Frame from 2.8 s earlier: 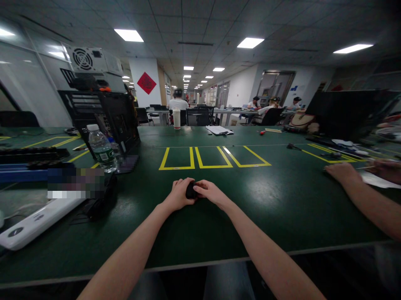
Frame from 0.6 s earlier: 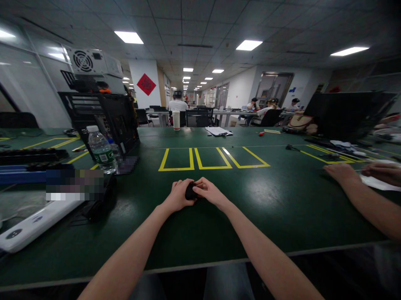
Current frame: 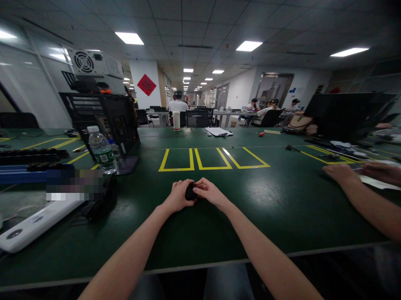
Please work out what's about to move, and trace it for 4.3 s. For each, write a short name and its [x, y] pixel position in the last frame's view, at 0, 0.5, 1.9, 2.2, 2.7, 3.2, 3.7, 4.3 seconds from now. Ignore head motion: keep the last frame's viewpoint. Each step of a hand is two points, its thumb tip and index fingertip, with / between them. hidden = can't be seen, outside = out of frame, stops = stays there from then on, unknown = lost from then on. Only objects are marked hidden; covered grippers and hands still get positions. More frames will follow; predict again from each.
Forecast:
right hand: [195, 189]/[195, 186] [194, 192]/[194, 187] [194, 191]/[194, 186] [194, 197]/[194, 187] [194, 191]/[194, 187] stops

